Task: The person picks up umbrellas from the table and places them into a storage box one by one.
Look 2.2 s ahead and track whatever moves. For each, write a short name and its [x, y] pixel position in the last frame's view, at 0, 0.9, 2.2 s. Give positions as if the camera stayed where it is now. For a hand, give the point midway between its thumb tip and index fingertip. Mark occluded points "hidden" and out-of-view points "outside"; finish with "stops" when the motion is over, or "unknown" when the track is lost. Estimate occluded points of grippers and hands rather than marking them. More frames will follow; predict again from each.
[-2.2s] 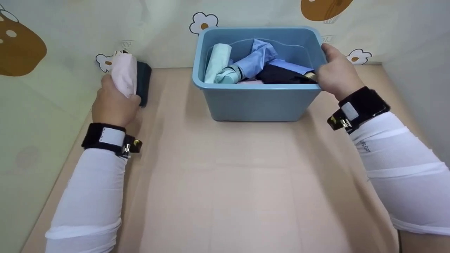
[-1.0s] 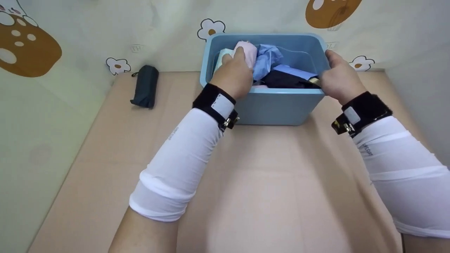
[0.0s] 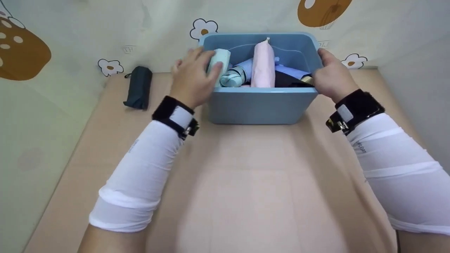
left hand: [214, 59] [136, 97] [140, 101]

